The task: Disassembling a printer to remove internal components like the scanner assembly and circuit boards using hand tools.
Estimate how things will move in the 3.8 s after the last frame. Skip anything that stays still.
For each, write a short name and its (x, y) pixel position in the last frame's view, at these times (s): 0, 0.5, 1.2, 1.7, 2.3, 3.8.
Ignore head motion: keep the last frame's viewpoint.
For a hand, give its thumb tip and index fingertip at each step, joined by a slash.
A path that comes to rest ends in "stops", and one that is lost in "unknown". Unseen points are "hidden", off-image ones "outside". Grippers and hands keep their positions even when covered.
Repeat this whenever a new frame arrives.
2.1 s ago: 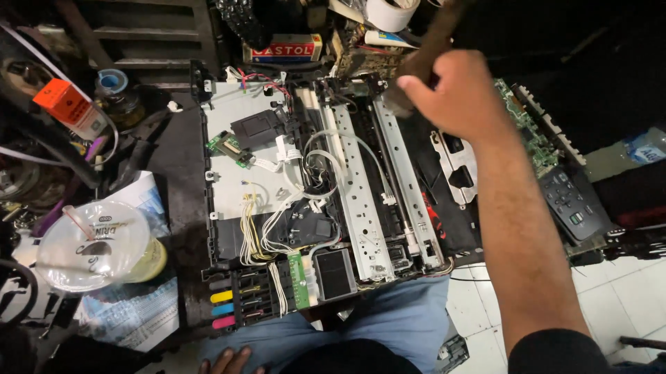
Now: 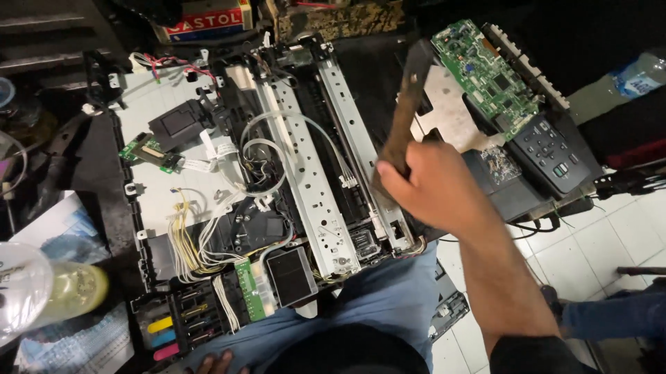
wooden-handled paintbrush: (403, 123) (461, 137) (416, 163) (420, 175) stops
right hand: (370, 174)/(414, 191) (418, 182)/(413, 192) (421, 185)/(425, 168) (465, 183)/(471, 176) (464, 210)/(469, 206) (390, 280)/(424, 244)

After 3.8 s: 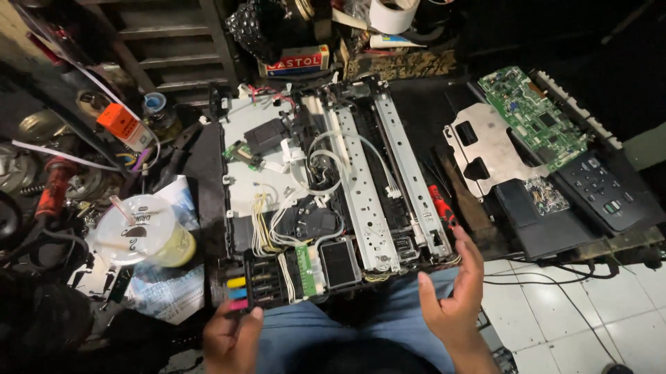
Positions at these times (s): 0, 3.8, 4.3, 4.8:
wooden-handled paintbrush: (464, 197) (447, 147) (449, 145) (443, 143)
right hand: (425, 274)/(460, 242) (457, 164)/(458, 154) (459, 161)/(462, 164) (447, 163)/(454, 161)

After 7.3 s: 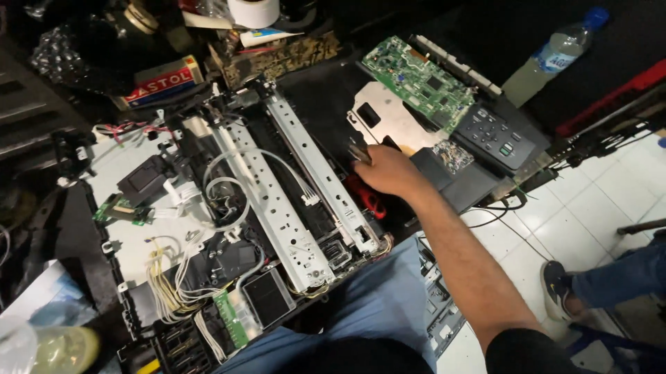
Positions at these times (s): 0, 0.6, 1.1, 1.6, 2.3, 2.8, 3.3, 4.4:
wooden-handled paintbrush: (362, 156) (353, 163) (435, 167) (472, 275) (487, 254) (462, 265) (440, 275) (447, 300)
red-handled screwdriver: (365, 196) (365, 196) (425, 207) (484, 256) (470, 237) (443, 249) (419, 259) (428, 283)
opened printer chassis: hidden hidden (242, 216) (261, 222) (266, 224) (266, 224) (275, 223) (288, 246)
right hand: (356, 169)/(364, 171) (366, 178)/(365, 179) (411, 177)/(410, 181) (485, 245)/(483, 257) (471, 259)/(461, 252) unknown

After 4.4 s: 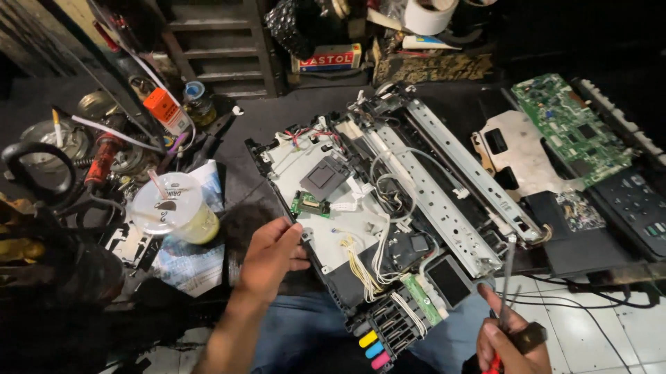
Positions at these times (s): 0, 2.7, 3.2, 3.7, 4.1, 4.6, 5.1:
wooden-handled paintbrush: (518, 343) (519, 324) (509, 261) (548, 337) (521, 340) (522, 334) (513, 352)
red-handled screwdriver: (502, 317) (499, 321) (491, 267) (545, 326) (534, 318) (533, 312) (525, 331)
opened printer chassis: (390, 213) (369, 252) (369, 232) (371, 219) (379, 212) stops
right hand: (486, 323)/(483, 287) (492, 321)/(486, 291) (492, 266)/(480, 238) (534, 316)/(527, 282) (528, 309)/(528, 284) (528, 307)/(529, 273) (517, 327)/(524, 343)

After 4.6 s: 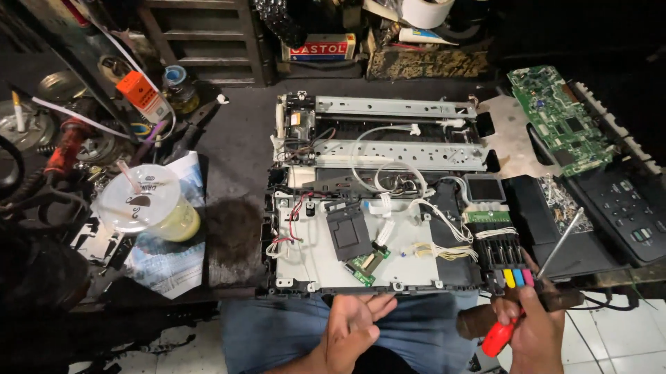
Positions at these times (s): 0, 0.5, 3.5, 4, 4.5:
wooden-handled paintbrush: (515, 312) (506, 330) hidden hidden hidden
red-handled screwdriver: (526, 291) (517, 309) hidden hidden (514, 320)
opened printer chassis: (380, 194) (377, 197) (363, 216) (378, 210) (385, 207)
left hand: (371, 326)/(367, 305) (335, 350)/(351, 329) outside outside/(340, 367) (243, 294)/(242, 239)
right hand: (522, 285)/(521, 254) (510, 305)/(516, 321) unknown

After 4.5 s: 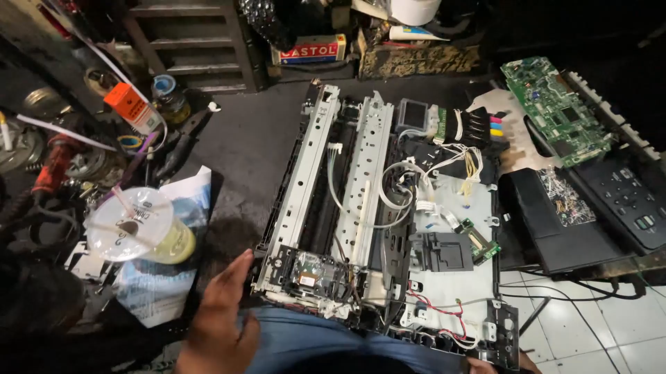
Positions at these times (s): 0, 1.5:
red-handled screwdriver: (528, 324) (548, 281)
opened printer chassis: (390, 213) (390, 174)
left hand: (246, 313)/(243, 256) (293, 333)/(302, 317)
right hand: (493, 336)/(481, 336) (507, 327)/(526, 323)

